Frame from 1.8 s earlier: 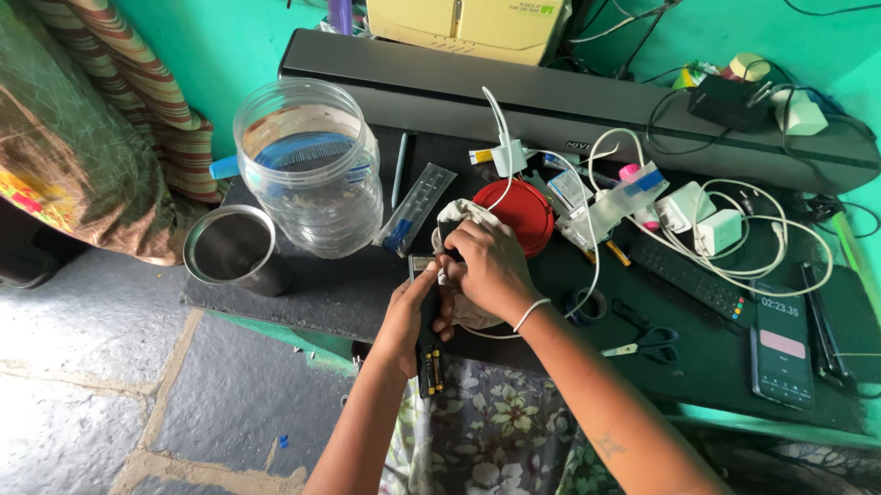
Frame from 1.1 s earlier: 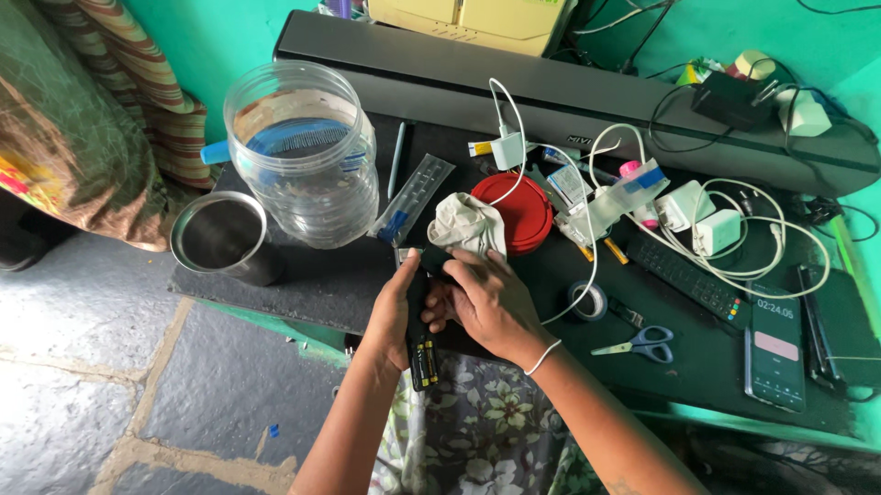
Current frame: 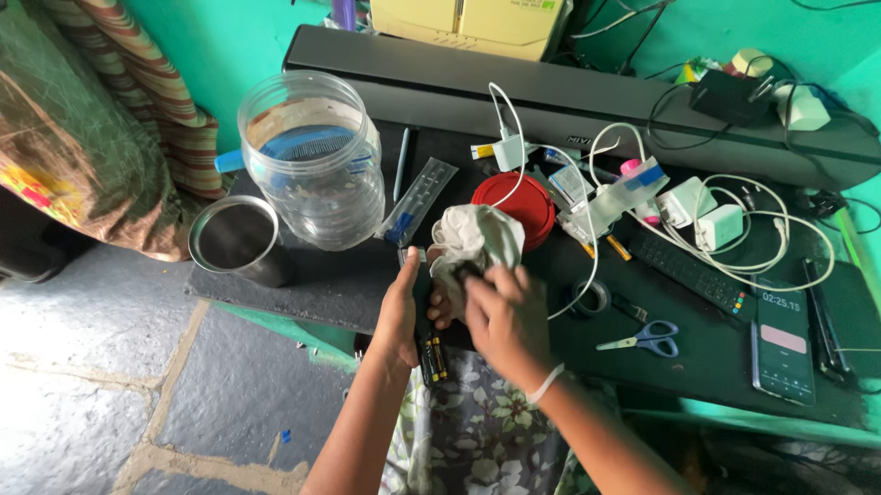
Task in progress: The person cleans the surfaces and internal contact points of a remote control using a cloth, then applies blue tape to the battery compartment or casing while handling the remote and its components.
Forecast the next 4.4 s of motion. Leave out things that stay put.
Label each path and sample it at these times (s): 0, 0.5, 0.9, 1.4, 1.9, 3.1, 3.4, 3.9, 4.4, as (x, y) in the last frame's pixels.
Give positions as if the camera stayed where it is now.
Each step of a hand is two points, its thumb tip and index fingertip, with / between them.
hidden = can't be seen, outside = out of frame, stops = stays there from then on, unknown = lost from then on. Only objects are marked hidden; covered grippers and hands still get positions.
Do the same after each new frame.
slim black remote with white buttons: (425, 316) (427, 320) (439, 308) (482, 252) stops
black battery cover: (471, 275) (480, 283) (549, 288) (553, 304) (529, 302) (517, 292) (517, 291) stops
white cloth: (476, 247) (478, 253) (489, 264) (467, 271) stops
left hand: (412, 247)/(443, 260) (414, 254)/(445, 256) (397, 251)/(452, 242) (429, 211)/(480, 189) (427, 211)/(479, 206) stops
right hand: (472, 299)/(467, 282) (480, 308)/(477, 290) (566, 289)/(552, 288) (574, 306)/(569, 293) (543, 309)/(543, 294) (513, 312)/(529, 283) stops

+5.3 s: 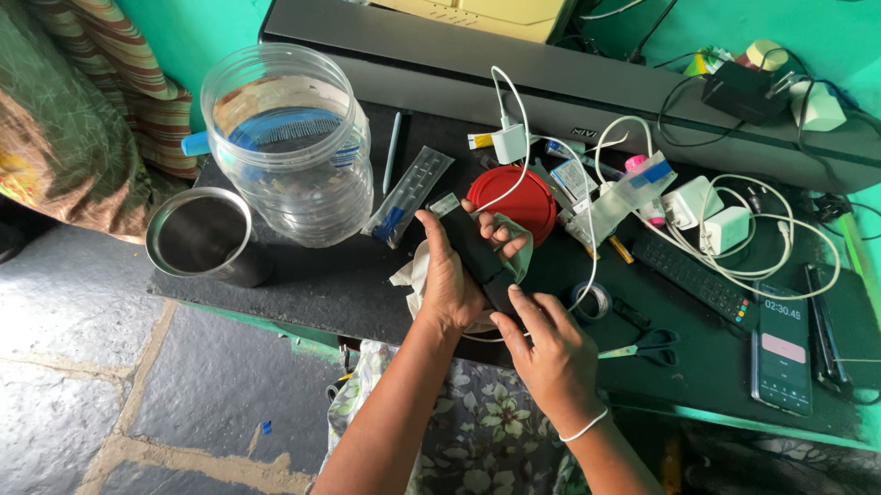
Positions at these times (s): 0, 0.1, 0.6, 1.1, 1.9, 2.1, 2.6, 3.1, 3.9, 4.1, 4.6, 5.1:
slim black remote with white buttons: (479, 257) (477, 258) (476, 258) (479, 263) (470, 266) (476, 270) (492, 282) (486, 284) (500, 283) (504, 286) (599, 273) (590, 278)
black battery cover: (502, 293) (501, 294) (497, 294) (499, 305) (487, 309) (493, 314) hidden hidden hidden hidden hidden hidden
left hand: (416, 214)/(474, 206) (416, 212)/(474, 206) (413, 211)/(472, 209) (427, 208)/(460, 181) (424, 212)/(454, 183) (428, 214)/(455, 188) (476, 220)/(469, 202) (478, 220)/(469, 204) (530, 264)/(521, 231) (532, 273)/(525, 242) (461, 224)/(502, 206) (475, 233)/(507, 213)
right hand: (495, 317)/(513, 289) (493, 321)/(509, 287) (484, 320)/(498, 280) (506, 327)/(507, 290) (497, 328)/(494, 299) (501, 335)/(503, 297) (512, 355)/(514, 306) (504, 354)/(505, 315) (504, 341)/(515, 300) (487, 324)/(510, 280) (556, 294)/(577, 259) (538, 302)/(557, 268)

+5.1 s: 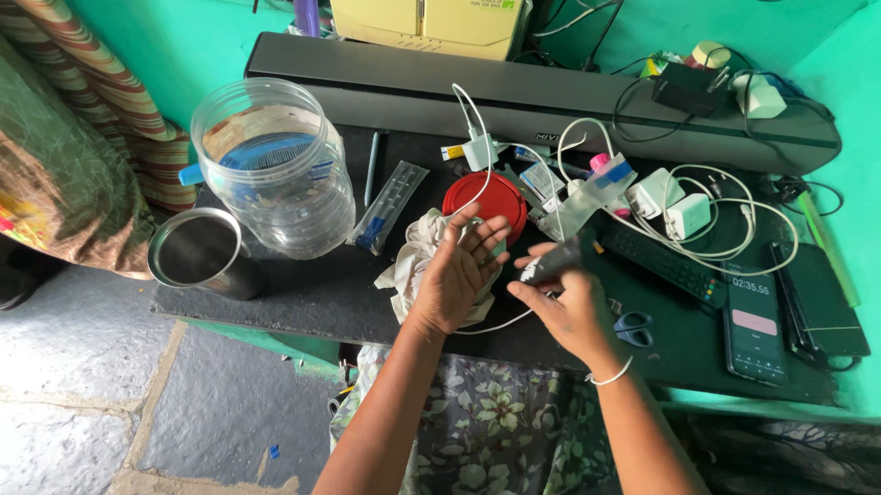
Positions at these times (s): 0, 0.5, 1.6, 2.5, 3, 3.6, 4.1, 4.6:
slim black remote with white buttons: (557, 261) (469, 261) (406, 286) (449, 285) (470, 292) (498, 301) (475, 286) hidden
white cloth: (429, 267) (429, 267) (453, 260) (492, 279) (513, 257) (523, 242) (481, 234) (499, 254)
left hand: (448, 227)/(479, 209) (431, 223)/(474, 211) (368, 251)/(410, 240) (422, 243)/(464, 253) (456, 262)/(486, 248) (471, 256)/(513, 252) (449, 241)/(483, 236) (437, 233)/(482, 214)
right hand: (512, 288)/(528, 255) (472, 316)/(488, 249) (483, 254)/(491, 247) (462, 310)/(443, 274) (479, 277)/(470, 239) (538, 221)/(526, 197) (483, 240)/(489, 199) (471, 278)/(463, 236)

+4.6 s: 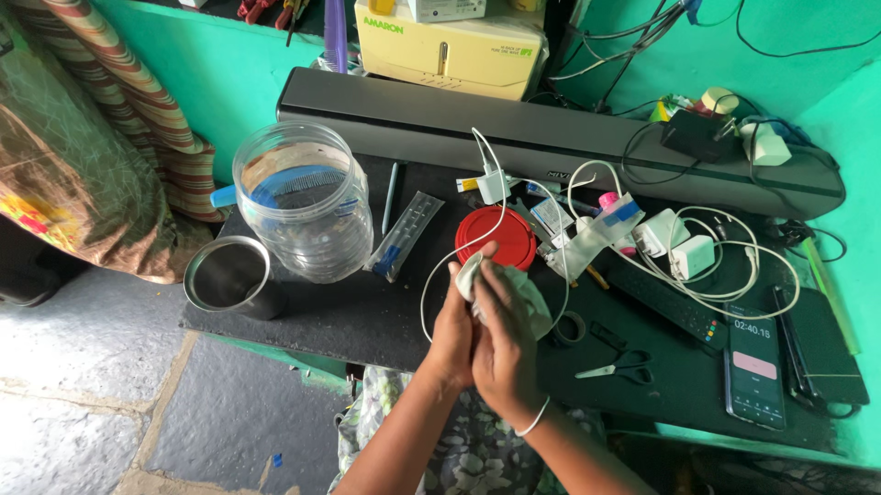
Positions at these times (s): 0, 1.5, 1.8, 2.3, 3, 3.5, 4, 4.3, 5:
slim black remote with white buttons: hidden (469, 314) (452, 313) (462, 319) (425, 293) (448, 299) (470, 300) (540, 308) (716, 342)
white cloth: (512, 292) (507, 299) (498, 287) (504, 296) (469, 312) (480, 324) (518, 327) stops
clear plastic sleeve with blue tape: (596, 235) (596, 235) (596, 235) (596, 235) (596, 235) (596, 235) (596, 235) (596, 235) (621, 217)
left hand: (451, 266)/(496, 249) (427, 245)/(477, 254) (415, 254)/(467, 254) (426, 274)/(478, 272) (380, 259)/(440, 240) (391, 255)/(448, 246) (416, 236)/(453, 254) (492, 238)/(546, 271) (596, 251)/(610, 196)
right hand: (484, 314)/(478, 273) (527, 272)/(517, 248) (464, 313)/(451, 284) (472, 293)/(460, 274) (456, 324)/(457, 279) (484, 305)/(473, 284) (492, 341)/(497, 297) (519, 357)/(538, 311) (672, 374)/(681, 356)

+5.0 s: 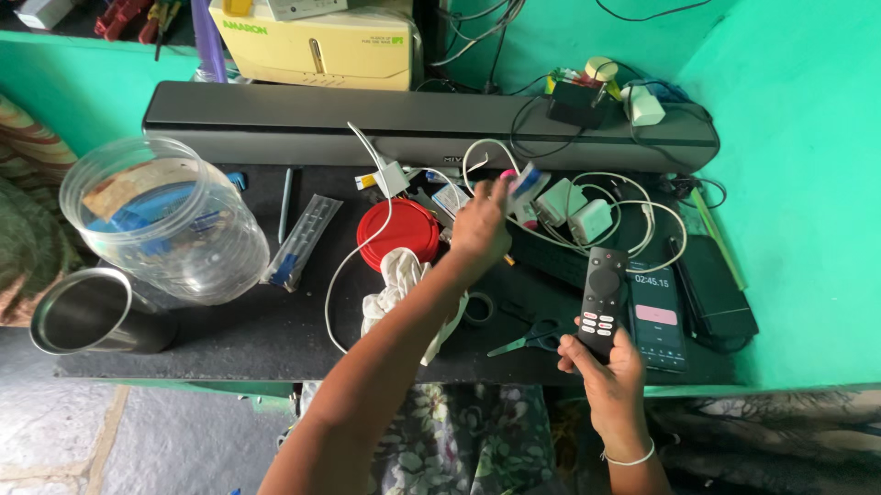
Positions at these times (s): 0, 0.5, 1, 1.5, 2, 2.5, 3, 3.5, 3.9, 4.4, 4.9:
slim black remote with white buttons: (602, 302) (525, 305) (464, 306) (451, 329) (471, 324) (486, 337) (498, 323) (493, 328) (463, 348) (441, 387) (434, 408)
clear plastic sleeve with blue tape: (515, 197) (428, 260) (389, 278) (384, 305) (400, 303) (405, 300) (425, 292) (402, 290) (377, 294) (355, 285) (350, 281)
left hand: (496, 233)/(501, 178) (440, 273)/(454, 247) (391, 270)/(415, 254) (372, 271)/(388, 241) (384, 282)/(409, 244) (406, 299)/(419, 266) (427, 305)/(420, 265) (404, 295)/(413, 272) (394, 296)/(393, 271) (370, 281)/(375, 273) (360, 280)/(372, 276)
right hand: (567, 339)/(576, 321) (496, 343)/(504, 323) (430, 344)/(449, 334) (438, 356)/(442, 356) (439, 363)/(445, 354) (454, 375)/(462, 360) (465, 359)/(476, 339) (451, 372)/(460, 351) (442, 379)/(440, 372) (444, 388)/(421, 405) (432, 408)/(417, 432)

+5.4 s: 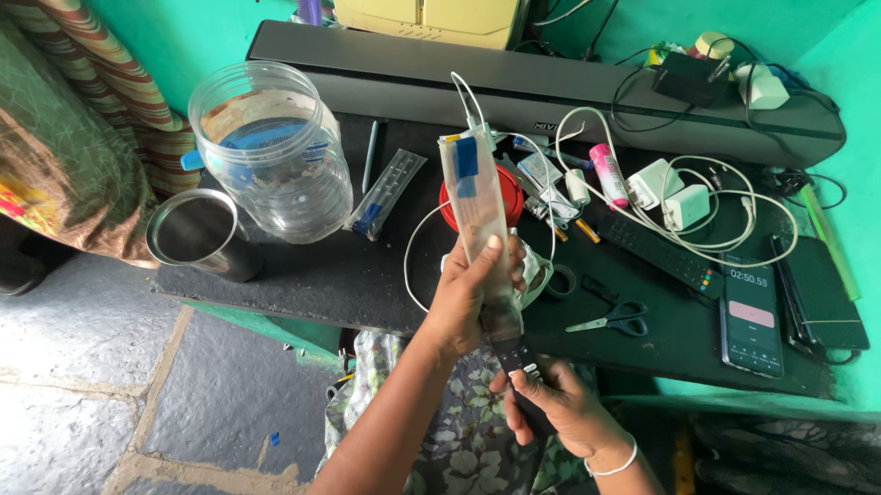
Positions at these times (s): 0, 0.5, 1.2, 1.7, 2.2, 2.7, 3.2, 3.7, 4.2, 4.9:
slim black remote with white buttons: (518, 362) (529, 343) (524, 333) (519, 334) (539, 313) (537, 282) (524, 279) (522, 282) (524, 284) (510, 342)
clear plastic sleeve with blue tape: (482, 234) (502, 242) (491, 239) (481, 241) (534, 269) (535, 284) (525, 286) (522, 283) (522, 284) (472, 238)
left hand: (497, 239)/(506, 231) (522, 258)/(531, 229) (507, 252)/(520, 228) (487, 240)/(513, 223) (546, 288)/(563, 273) (554, 306)/(568, 295) (540, 299)/(561, 285) (543, 314)/(556, 287) (550, 314)/(557, 283) (502, 227)/(510, 221)
right hand: (518, 369)/(499, 389) (529, 351)/(506, 362) (552, 332)/(518, 347) (568, 331)/(507, 344) (596, 310)/(560, 314) (622, 304)/(574, 297) (537, 363)/(553, 309) (536, 358)/(556, 318) (545, 353)/(538, 333) (529, 375)/(510, 374)

